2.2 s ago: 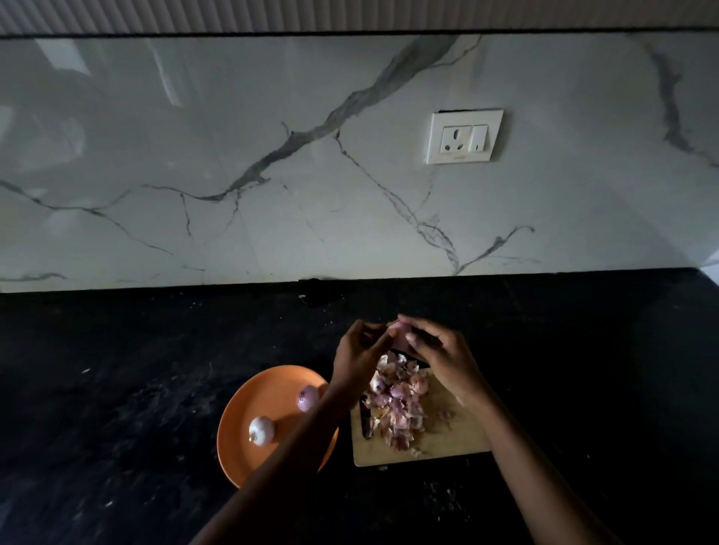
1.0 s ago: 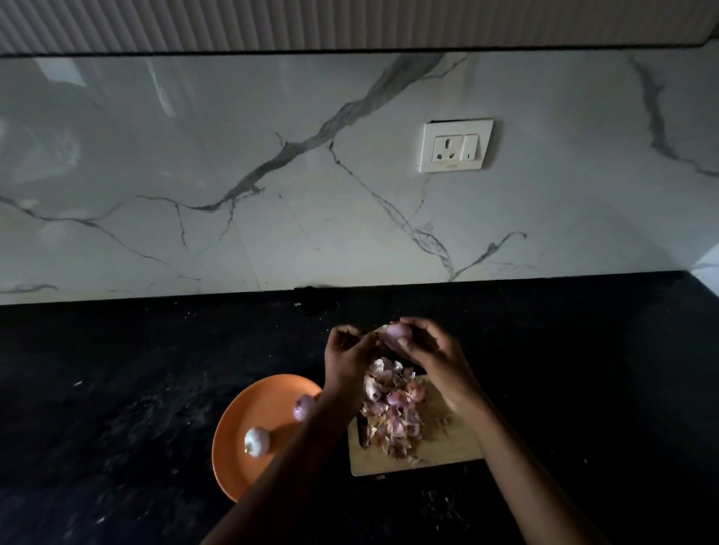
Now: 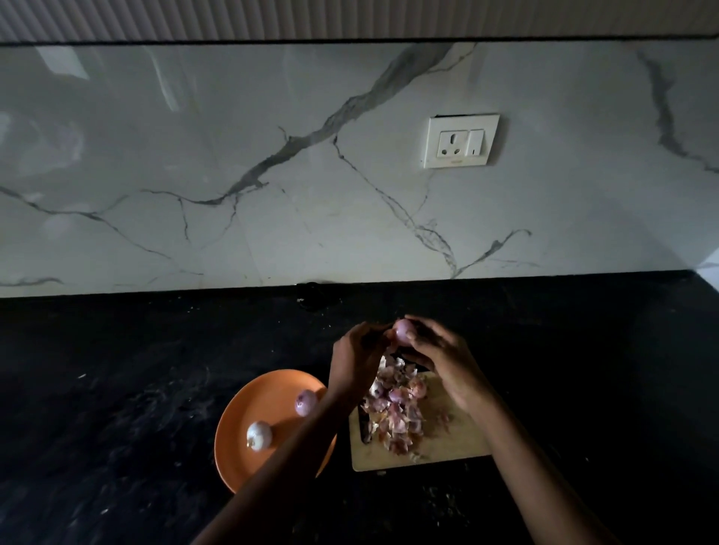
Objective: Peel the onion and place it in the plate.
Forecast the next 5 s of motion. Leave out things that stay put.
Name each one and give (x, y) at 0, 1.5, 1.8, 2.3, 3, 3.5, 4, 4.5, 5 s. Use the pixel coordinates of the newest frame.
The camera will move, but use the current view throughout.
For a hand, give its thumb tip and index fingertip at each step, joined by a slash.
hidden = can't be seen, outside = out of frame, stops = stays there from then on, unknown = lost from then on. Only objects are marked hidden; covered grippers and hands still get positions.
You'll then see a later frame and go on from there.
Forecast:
purple onion: (404, 331) (404, 324) (403, 322) (399, 326) (402, 326) (415, 331) (408, 347) stops
left hand: (391, 333)/(391, 327) (386, 324)/(390, 324) (404, 335)/(394, 323) (400, 336)/(388, 328) (400, 337)/(385, 324) (379, 332)/(358, 327) (388, 344)/(391, 342) (386, 347)/(389, 345) (382, 353)/(384, 346)
right hand: (403, 334)/(402, 316) (410, 322)/(407, 317) (407, 329)/(406, 316) (405, 327)/(403, 316) (404, 328)/(407, 318) (417, 327)/(407, 326) (404, 348)/(409, 336) (406, 347)/(403, 338) (404, 360)/(409, 340)

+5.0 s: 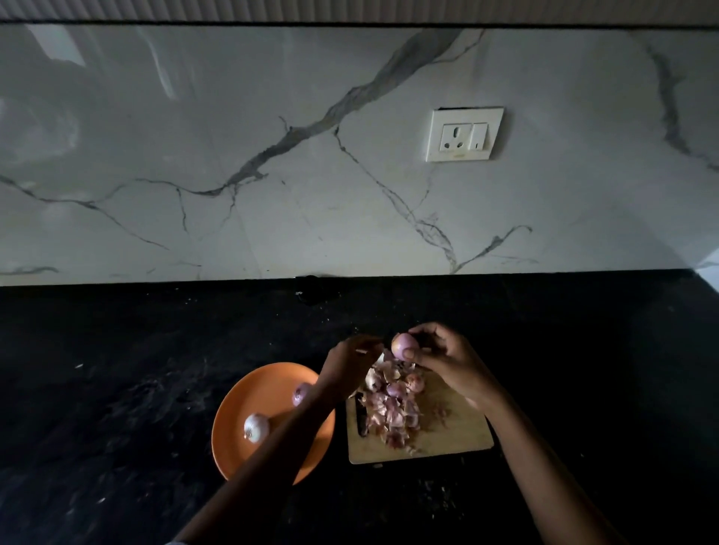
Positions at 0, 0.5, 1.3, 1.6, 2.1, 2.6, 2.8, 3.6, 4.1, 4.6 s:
purple onion: (404, 346) (406, 343) (404, 342) (399, 337) (397, 336) (405, 337) (401, 335) (401, 330) (403, 332) (408, 332)
left hand: (380, 348)/(383, 341) (398, 345)/(397, 333) (390, 342)/(391, 334) (380, 338)/(384, 333) (367, 342)/(372, 353) (388, 332)/(391, 328) (387, 333)/(389, 332) (387, 330)/(389, 326) (377, 329)/(378, 342) (395, 339)/(395, 333)
right hand: (403, 355)/(408, 335) (404, 345)/(406, 334) (402, 342)/(402, 333) (400, 334)/(400, 326) (406, 331)/(398, 325) (409, 335)/(404, 320) (406, 334)/(399, 318) (411, 324)/(401, 320) (411, 325)/(403, 322) (416, 322)/(411, 324)

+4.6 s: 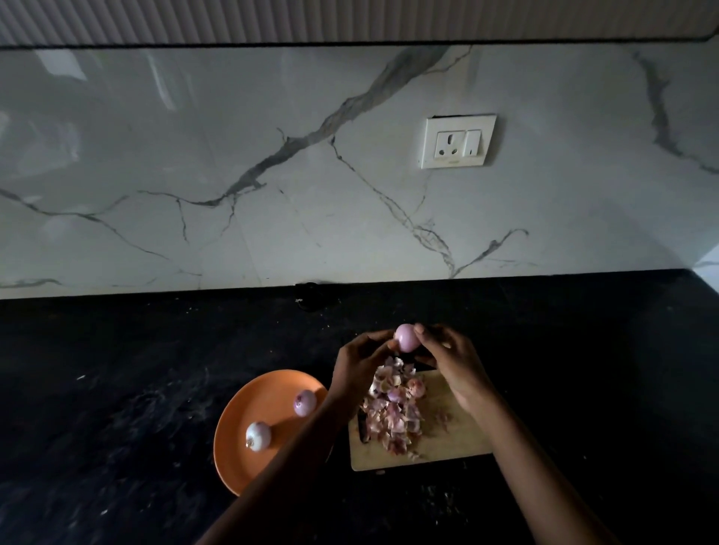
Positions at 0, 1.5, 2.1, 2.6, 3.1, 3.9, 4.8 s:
left hand: (394, 344)/(394, 338) (379, 331)/(382, 336) (392, 337)/(392, 329) (386, 328)/(386, 340) (398, 336)/(397, 330) (369, 330)/(375, 337) (393, 338)/(392, 328)

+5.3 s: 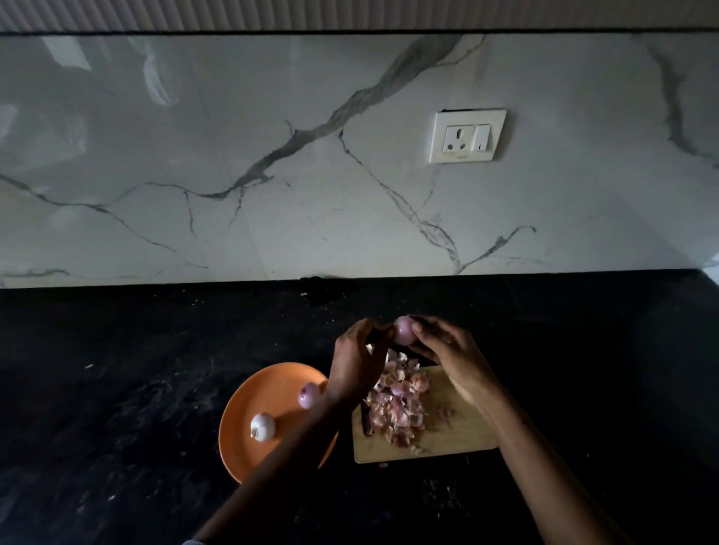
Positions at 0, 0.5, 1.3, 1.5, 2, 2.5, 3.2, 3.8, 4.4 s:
purple onion: (406, 330) (402, 328) (405, 325) (395, 328) (383, 329) (399, 328) (366, 351) (384, 343) (379, 350)
left hand: (387, 336)/(387, 332) (396, 333)/(390, 331) (393, 330)/(392, 324) (384, 331)/(384, 325) (368, 330)/(366, 333) (334, 320)/(362, 322) (359, 346)/(379, 358) (370, 331)/(395, 352) (371, 341)/(381, 349)
right hand: (414, 328)/(405, 320) (410, 326)/(404, 318) (414, 316)/(405, 316) (403, 315)/(395, 318) (393, 318)/(386, 321) (413, 321)/(404, 318) (383, 347)/(381, 338) (397, 334)/(394, 332) (375, 356)/(375, 336)

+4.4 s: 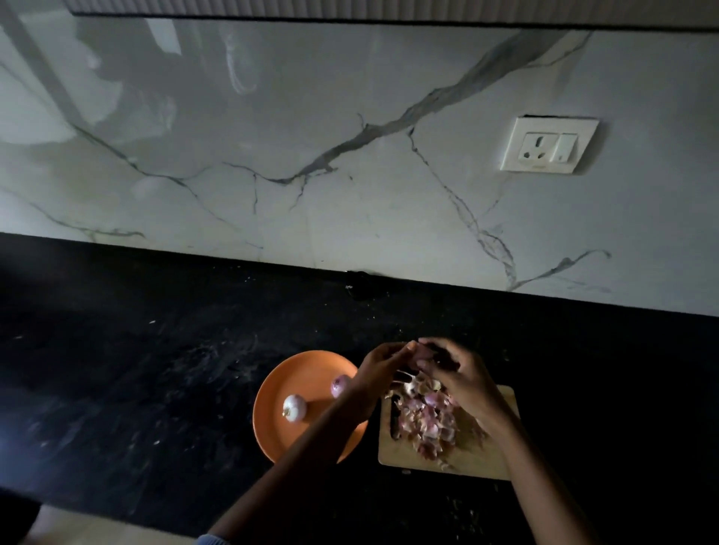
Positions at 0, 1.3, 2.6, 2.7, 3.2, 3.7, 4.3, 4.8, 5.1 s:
purple onion: (421, 356) (315, 371) stops
small reddish-brown onion: hidden hidden (432, 357) (428, 353) (425, 328) (425, 327) (414, 330) (419, 323) (419, 322)
left hand: (412, 345)/(421, 355) (316, 353)/(317, 348) (428, 359)/(434, 356) (424, 351)/(431, 351) (426, 336)/(426, 324) (421, 331)/(425, 317) (410, 336)/(408, 327) (425, 332)/(435, 326) (418, 328)/(424, 319)
right hand: (416, 362)/(417, 341) (348, 356)/(347, 345) (437, 371)/(439, 353) (440, 361)/(439, 349) (439, 325)/(436, 323) (444, 324)/(438, 320) (454, 382)/(451, 376) (429, 325)/(428, 317) (432, 325)/(431, 320)

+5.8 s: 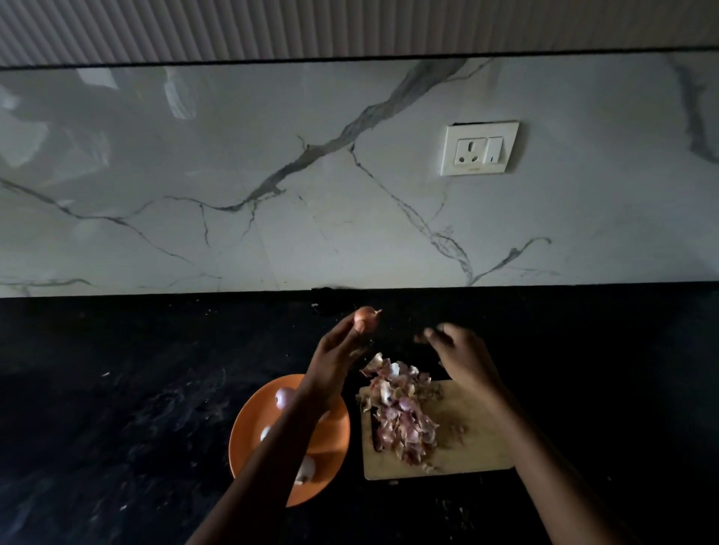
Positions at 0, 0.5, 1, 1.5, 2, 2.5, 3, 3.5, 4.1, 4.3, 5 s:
small reddish-brown onion: (365, 319) (381, 329) (378, 324) (372, 321) (378, 324) (379, 317) (378, 322) (380, 320) (381, 320) (380, 323) (375, 324)
left hand: (364, 327)/(373, 312) (373, 330)/(386, 326) (369, 324)/(391, 327) (364, 327)/(376, 317) (380, 337)/(382, 320) (377, 326)/(386, 311) (377, 330)/(382, 320) (382, 339)/(382, 319) (379, 330)/(380, 311) (378, 331)/(380, 314) (367, 329)/(380, 318)
right hand: (424, 331)/(425, 342) (387, 331)/(387, 320) (395, 328)/(402, 326) (382, 327)/(380, 305) (391, 325)/(393, 321) (396, 311)/(390, 314) (392, 322)/(387, 314) (395, 322)/(397, 319) (395, 330)/(398, 325) (393, 334)/(397, 321) (403, 317)/(408, 309)

